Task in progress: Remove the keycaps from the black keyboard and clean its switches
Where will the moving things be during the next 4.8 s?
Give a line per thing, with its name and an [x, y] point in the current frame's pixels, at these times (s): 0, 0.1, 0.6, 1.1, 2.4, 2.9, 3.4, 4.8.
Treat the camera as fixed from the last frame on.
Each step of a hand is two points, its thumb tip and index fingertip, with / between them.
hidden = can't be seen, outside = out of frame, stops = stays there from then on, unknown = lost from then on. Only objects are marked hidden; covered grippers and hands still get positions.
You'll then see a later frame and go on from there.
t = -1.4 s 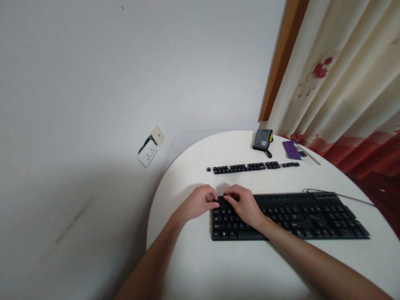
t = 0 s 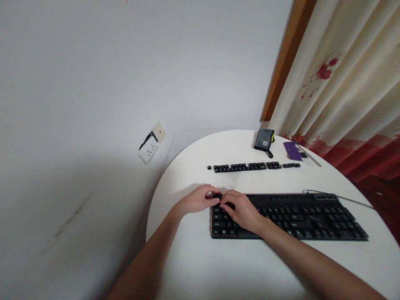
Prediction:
black keycap: [216, 170] [216, 170] [216, 170] [216, 170] hidden hidden [222, 186] [223, 188]
black keycap: [221, 170] [221, 170] [221, 170] [221, 170] [221, 173] [221, 178] [231, 189] [231, 189]
left hand: [218, 201]/[222, 197] [218, 201]/[221, 197] [219, 200]/[222, 197] [219, 201]/[221, 197] [218, 180]/[223, 172] [218, 181]/[223, 175] [224, 188]/[227, 188] [223, 190]/[228, 187]
right hand: [221, 206]/[221, 209] [222, 206]/[220, 209] [221, 205]/[221, 210] [220, 205]/[223, 211] [223, 201]/[224, 209] [223, 201]/[224, 208] [231, 192]/[226, 185] [231, 188]/[229, 183]

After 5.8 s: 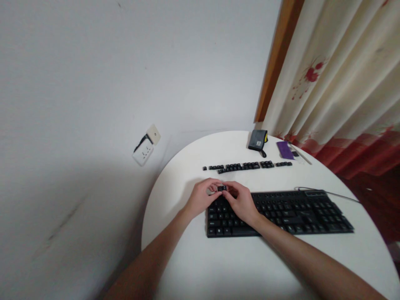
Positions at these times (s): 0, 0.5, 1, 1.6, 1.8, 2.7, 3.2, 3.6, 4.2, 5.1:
black keycap: [220, 188] [222, 203] [221, 203] [221, 204] [220, 203] [220, 206] hidden hidden hidden hidden
black keycap: [224, 187] [229, 183] [228, 183] [227, 184] [227, 184] [227, 184] [224, 198] [225, 202] stops
left hand: [220, 192]/[222, 184] [224, 205]/[227, 203] [222, 204]/[225, 206] [222, 204]/[224, 206] [221, 202]/[223, 202] [216, 204]/[220, 210] [216, 200]/[223, 206] [216, 201]/[225, 206] stops
right hand: [224, 191]/[221, 186] [227, 186]/[228, 183] [227, 187]/[227, 184] [227, 187]/[227, 185] [226, 187]/[227, 185] [226, 188]/[225, 185] [227, 202]/[224, 198] [228, 204]/[224, 206] [230, 204]/[228, 210] [228, 200]/[231, 209]

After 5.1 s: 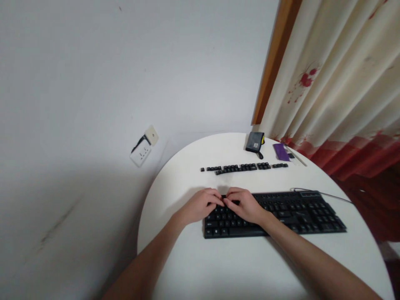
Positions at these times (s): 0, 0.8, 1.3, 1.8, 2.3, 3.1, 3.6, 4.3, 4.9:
black keycap: [217, 172] [217, 172] [217, 172] [218, 173] [217, 183] [231, 202] stops
black keycap: [221, 172] [221, 172] [221, 172] [222, 172] [223, 183] [236, 196] [235, 199] [235, 201] [235, 203]
left hand: [214, 203]/[225, 208] [217, 201]/[224, 208] [213, 187]/[217, 183] [214, 181]/[217, 170] [216, 183]/[218, 184] [230, 202]/[233, 204] [230, 205]/[232, 207] [229, 200]/[232, 197] [230, 200]/[231, 196]
right hand: [225, 201]/[228, 210] [224, 200]/[230, 210] [230, 192]/[227, 184] [223, 184]/[222, 170] [225, 183]/[224, 187] [236, 196]/[236, 198] [236, 199]/[236, 201] [236, 201]/[234, 203] [237, 203]/[235, 205]

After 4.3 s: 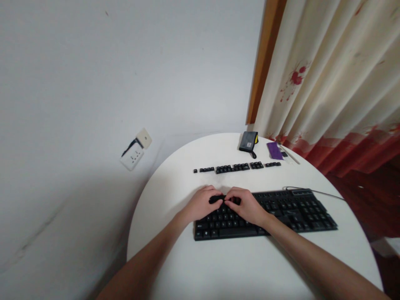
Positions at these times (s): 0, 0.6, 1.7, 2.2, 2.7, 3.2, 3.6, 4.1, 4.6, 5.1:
black keycap: [218, 172] [218, 172] [218, 172] [218, 172] [218, 172] [218, 172] [218, 172] [219, 181] [227, 194] [231, 203]
black keycap: [222, 172] [222, 172] [222, 172] [222, 172] [222, 172] [222, 172] [222, 171] [224, 181] [233, 186] [238, 197]
left hand: [221, 201]/[223, 198] [221, 201]/[223, 197] [222, 202]/[225, 197] [222, 202]/[226, 196] [222, 202]/[226, 197] [213, 186]/[216, 181] [216, 182]/[218, 169] [217, 182]/[219, 182] [227, 194]/[228, 194] [232, 203]/[233, 203]
right hand: [227, 202]/[225, 204] [228, 204]/[226, 207] [226, 204]/[227, 209] [226, 203]/[229, 212] [225, 204]/[231, 213] [232, 193]/[228, 191] [222, 184]/[222, 171] [226, 182]/[226, 185] [234, 187]/[233, 189] [239, 199]/[238, 201]

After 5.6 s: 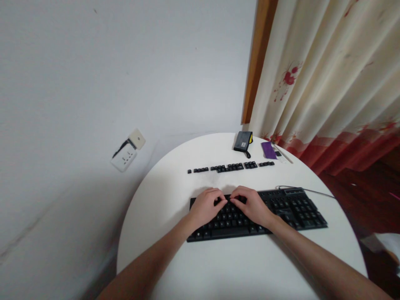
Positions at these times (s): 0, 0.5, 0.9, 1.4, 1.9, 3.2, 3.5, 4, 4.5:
black keycap: [223, 170] [223, 170] [223, 170] [223, 170] [223, 170] [223, 170] [223, 170] [224, 169] [228, 184]
left hand: [226, 202]/[225, 204] [225, 201]/[229, 195] [225, 202]/[230, 196] [224, 200]/[230, 199] [224, 202]/[230, 203] [223, 202]/[230, 206] [222, 195]/[229, 196] [221, 176]/[225, 168] [223, 188]/[230, 185]
right hand: [232, 200]/[232, 202] [232, 200]/[230, 202] [232, 201]/[230, 203] [231, 204]/[229, 206] [240, 201]/[231, 204] [239, 203]/[230, 208] [242, 196]/[234, 198] stops

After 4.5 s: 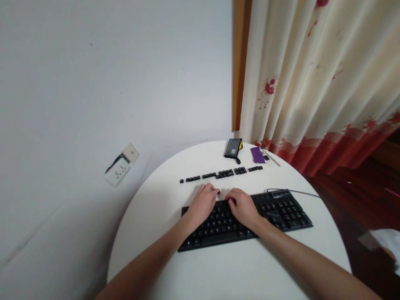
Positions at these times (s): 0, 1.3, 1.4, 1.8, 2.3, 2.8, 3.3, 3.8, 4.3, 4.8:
black keycap: [218, 192] [232, 191] [231, 191] [231, 194] [231, 195] [231, 196] [227, 203] [227, 207] stops
left hand: [214, 196]/[221, 192] [224, 206]/[227, 206] [225, 208]/[228, 209] [224, 210]/[227, 212] [223, 211]/[228, 212] [223, 210]/[226, 214] [223, 208]/[226, 212] stops
right hand: [232, 200]/[226, 203] [233, 191]/[232, 189] [233, 191]/[231, 191] [232, 194]/[229, 196] [232, 196]/[230, 197] [232, 195]/[230, 198] [230, 203]/[228, 204] [229, 209]/[228, 212] [233, 209]/[231, 214] [231, 207]/[231, 211]

